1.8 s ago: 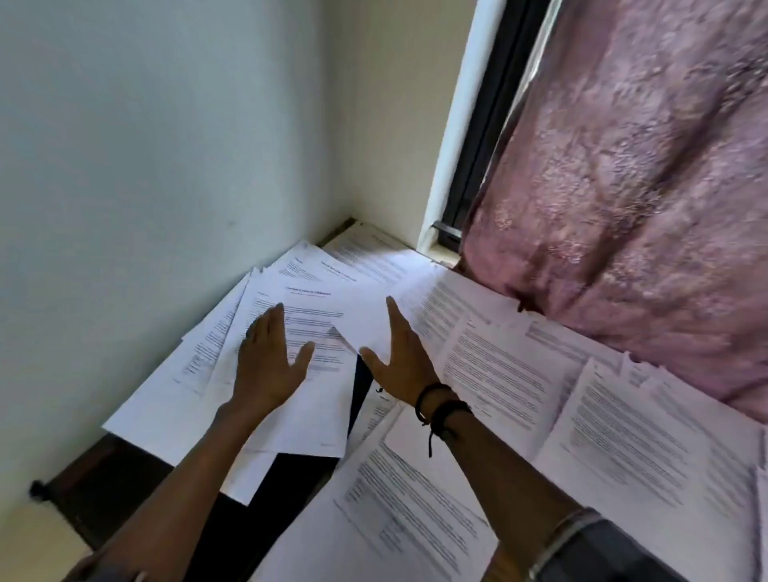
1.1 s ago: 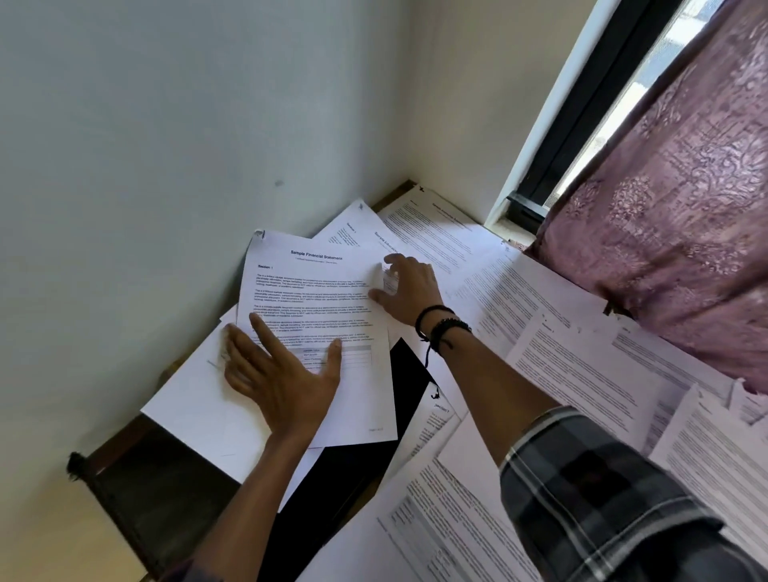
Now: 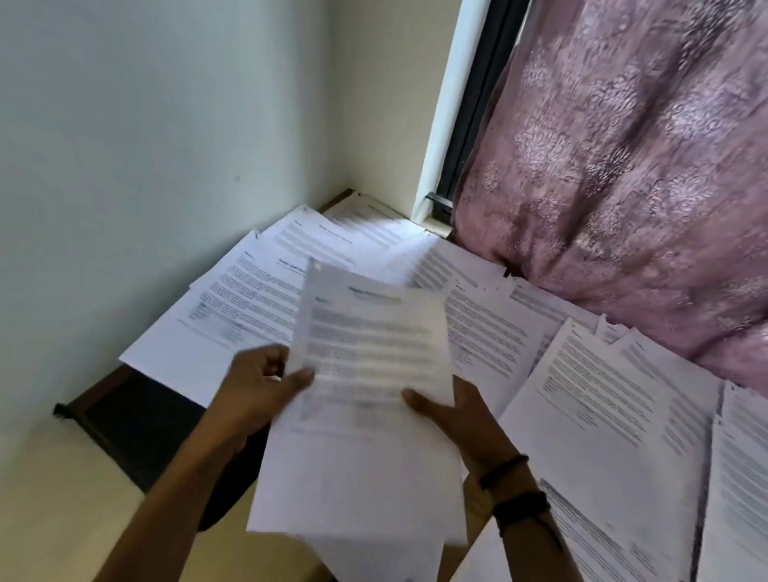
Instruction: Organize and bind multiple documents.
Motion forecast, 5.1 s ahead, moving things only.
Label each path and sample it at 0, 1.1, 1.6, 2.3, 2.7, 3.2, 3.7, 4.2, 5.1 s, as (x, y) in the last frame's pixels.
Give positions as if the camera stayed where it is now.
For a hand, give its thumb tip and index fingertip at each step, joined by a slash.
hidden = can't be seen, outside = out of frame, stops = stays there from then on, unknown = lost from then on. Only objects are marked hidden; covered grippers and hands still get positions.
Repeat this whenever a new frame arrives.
Sample Financial Statement paper stack: (366, 402) (481, 379) (486, 353) (493, 319) (458, 335) (490, 340) (562, 401) (581, 445) (529, 417)
white printed document: (486, 342) (486, 342) (486, 342) (486, 342) (486, 342) (486, 342) (486, 342) (480, 350) (444, 342)
left hand: (312, 368)/(306, 366) (385, 253)/(393, 253) unknown
right hand: (408, 397)/(411, 370) (524, 397)/(521, 380) unknown

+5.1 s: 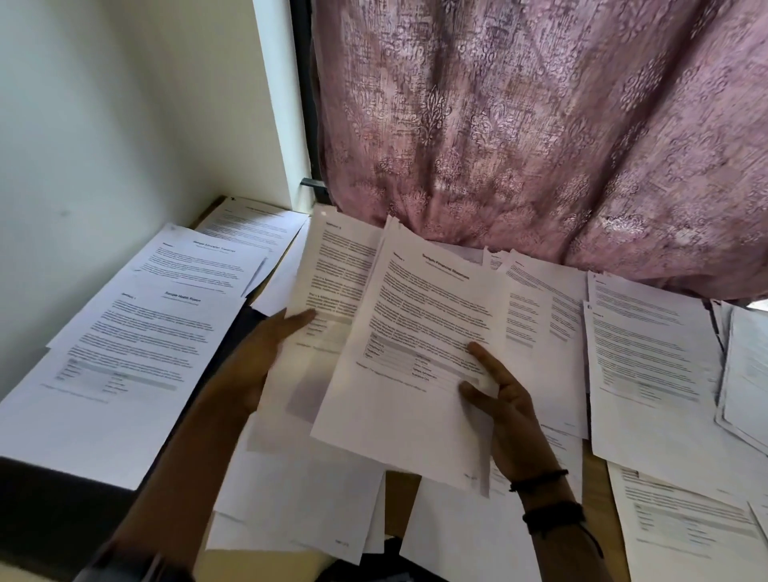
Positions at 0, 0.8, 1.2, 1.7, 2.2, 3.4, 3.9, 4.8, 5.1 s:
Sample Financial Statement paper stack: (420, 354) (385, 321) (376, 323) (447, 360) (578, 410) (506, 395) (537, 358) (553, 351) (587, 374)
white printed document: (528, 330) (528, 330) (528, 330) (528, 330) (476, 323) (437, 311) hidden hidden hidden
left hand: (318, 318)/(333, 310) (334, 336)/(331, 315) (339, 351)/(333, 331) (412, 353)/(416, 329) (469, 327)/(427, 308) (457, 382)/(463, 363) (494, 368)/(485, 346) (502, 373)/(499, 348) (530, 371)/(533, 351)
right hand: (462, 393)/(465, 350) (423, 365)/(472, 316) (406, 375)/(428, 349) (491, 404)/(538, 344) (615, 449)/(635, 410) (555, 417)/(574, 384) (567, 397)/(581, 377) (578, 398)/(591, 383) (622, 413)/(654, 373)

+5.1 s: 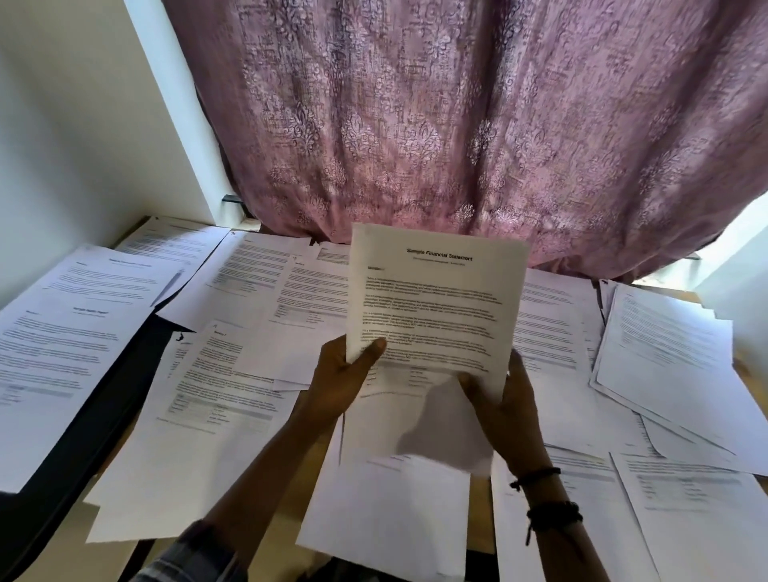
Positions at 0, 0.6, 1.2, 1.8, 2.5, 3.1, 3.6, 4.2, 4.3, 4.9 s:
Sample Financial Statement paper stack: (430, 342) (612, 443) (570, 435) (461, 421) (460, 324) (452, 336) (469, 358) (487, 370) (488, 369) (474, 372)
white printed document: (554, 366) (511, 352) (465, 353) (373, 368) hidden hidden hidden hidden hidden hidden
white printed document: (666, 360) (666, 360) (666, 360) (666, 360) (666, 360) (666, 360) (666, 360) (667, 357) (668, 357) (696, 368)
left hand: (381, 344)/(386, 326) (498, 361)/(468, 356) (454, 379)/(452, 367) (388, 398)/(389, 380) (398, 347)/(392, 325) (404, 355)/(400, 333) (431, 355)/(426, 335) (449, 364)/(444, 344) (450, 366)/(445, 346) (435, 371)/(433, 354)
right hand: (460, 374)/(485, 335) (651, 481)/(665, 442) (610, 465)/(622, 422) (500, 426)/(505, 383) (489, 371)/(500, 354) (482, 380)/(486, 364) (600, 371)/(609, 372) (679, 407)/(743, 412) (680, 407)/(747, 407) outside

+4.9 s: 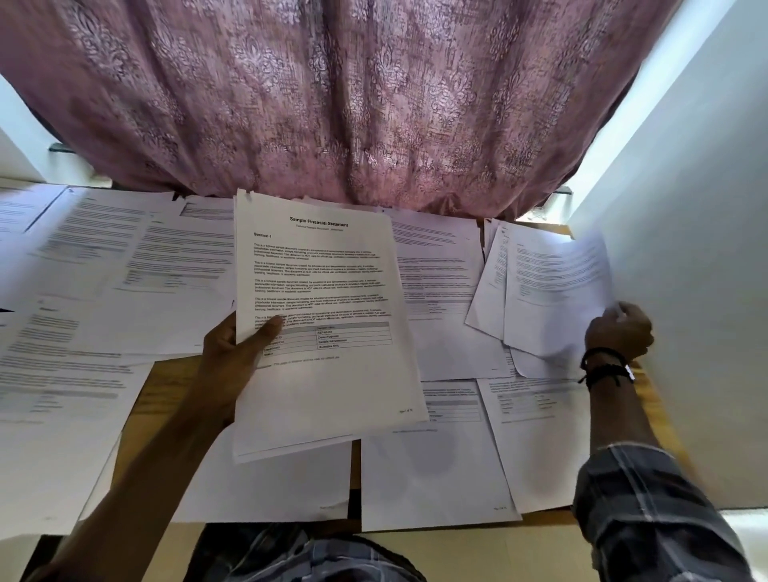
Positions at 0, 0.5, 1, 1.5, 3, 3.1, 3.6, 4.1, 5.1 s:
Sample Financial Statement paper stack: (324, 318) (291, 309) (264, 310) (254, 270) outside outside outside outside outside
white printed document: (556, 294) (438, 259) (366, 299) hidden hidden hidden hidden hidden hidden
white printed document: (54, 408) (54, 408) (54, 408) (54, 408) (54, 408) (54, 408) (163, 378) (161, 378) (95, 394)
left hand: (278, 322)/(277, 304) (234, 311)/(237, 290) (210, 311)/(215, 290) (188, 305)/(185, 284) outside outside outside outside outside
right hand: (612, 317)/(611, 310) (494, 308)/(501, 298) (383, 331)/(364, 321) (305, 309)/(308, 288) (165, 369)/(158, 375) (153, 405)/(158, 405) (101, 422)/(138, 407) (88, 422)/(154, 393) (37, 471)/(23, 426)

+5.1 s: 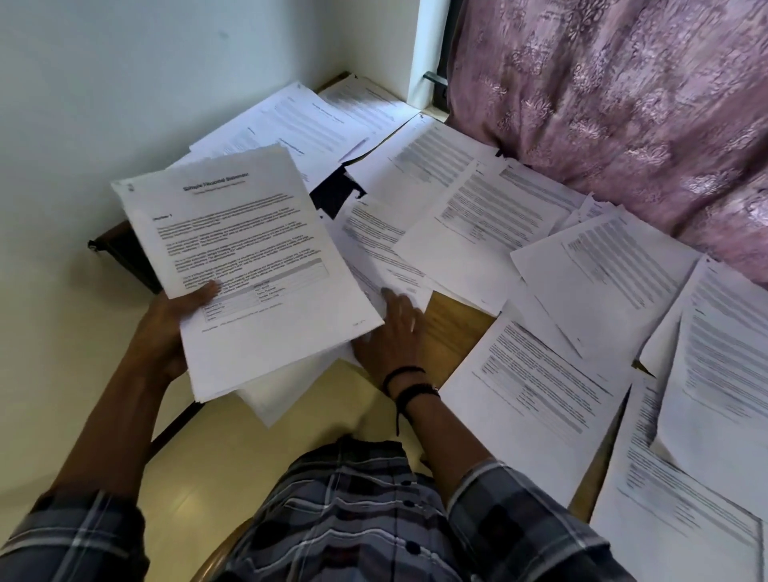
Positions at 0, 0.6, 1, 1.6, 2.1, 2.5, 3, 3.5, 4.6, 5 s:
Sample Financial Statement paper stack: (246, 266) (272, 278) (306, 251) (449, 248) (568, 209) (549, 261) (549, 243) (543, 246) (461, 289) (458, 305)
white printed document: (360, 282) (373, 268) (419, 242) (585, 323) hidden hidden hidden hidden hidden hidden
white printed document: (528, 402) (528, 402) (528, 402) (528, 402) (528, 402) (528, 402) (528, 402) (528, 402) (526, 430) (523, 442)
left hand: (222, 292)/(227, 260) (241, 289)/(242, 266) (268, 266)/(272, 243) (409, 244)/(412, 225) (490, 217)/(483, 190) (502, 260)/(490, 233) (498, 257)/(488, 227) (489, 263)/(489, 241) (431, 297)/(434, 277) (429, 312)/(433, 293)
right hand: (359, 331)/(363, 294) (366, 307)/(413, 269) (425, 239)/(434, 240) (572, 195)/(567, 180) (598, 262)/(611, 240) (561, 308)/(586, 288) (563, 304)/(576, 289) (555, 307)/(572, 291) (513, 439)/(592, 416) (506, 448)/(590, 452)

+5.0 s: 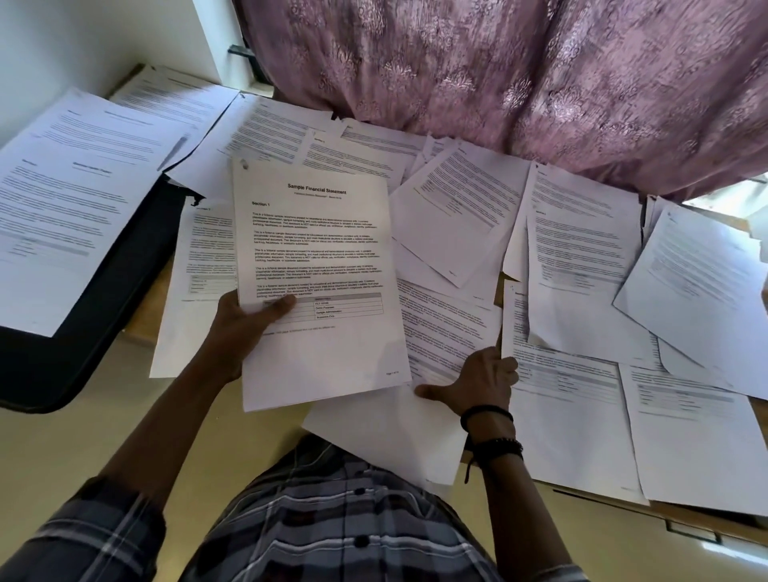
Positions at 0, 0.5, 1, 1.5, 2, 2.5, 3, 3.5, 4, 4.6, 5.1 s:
Sample Financial Statement paper stack: (318, 282) (327, 286) (342, 286) (360, 263) (403, 244) (451, 190) (446, 235) (460, 280) (457, 311) (422, 245) (430, 237)
white printed document: (414, 384) (421, 383) (431, 383) (528, 337) (539, 246) hidden hidden hidden hidden hidden hidden
white printed document: (570, 408) (570, 408) (570, 408) (570, 408) (570, 408) (570, 408) (570, 408) (570, 408) (585, 420) (644, 364) (711, 255)
left hand: (291, 299)/(289, 279) (299, 301)/(294, 281) (314, 301)/(310, 279) (325, 276)/(325, 251) (364, 243)/(363, 222) (396, 226)/(385, 186) (395, 258)/(394, 231) (430, 273)/(423, 260) (423, 299)/(431, 279) (386, 254)/(405, 265) (384, 241)/(398, 231)
right hand: (412, 393)/(482, 365) (436, 389)/(466, 372) (445, 383)/(462, 363) (576, 337)/(567, 292) (511, 254)/(494, 223) (483, 242)/(494, 219) (479, 284)/(487, 268) (521, 334)/(527, 320) (575, 474)/(612, 501) (611, 450)/(623, 409) (555, 361)/(573, 313)

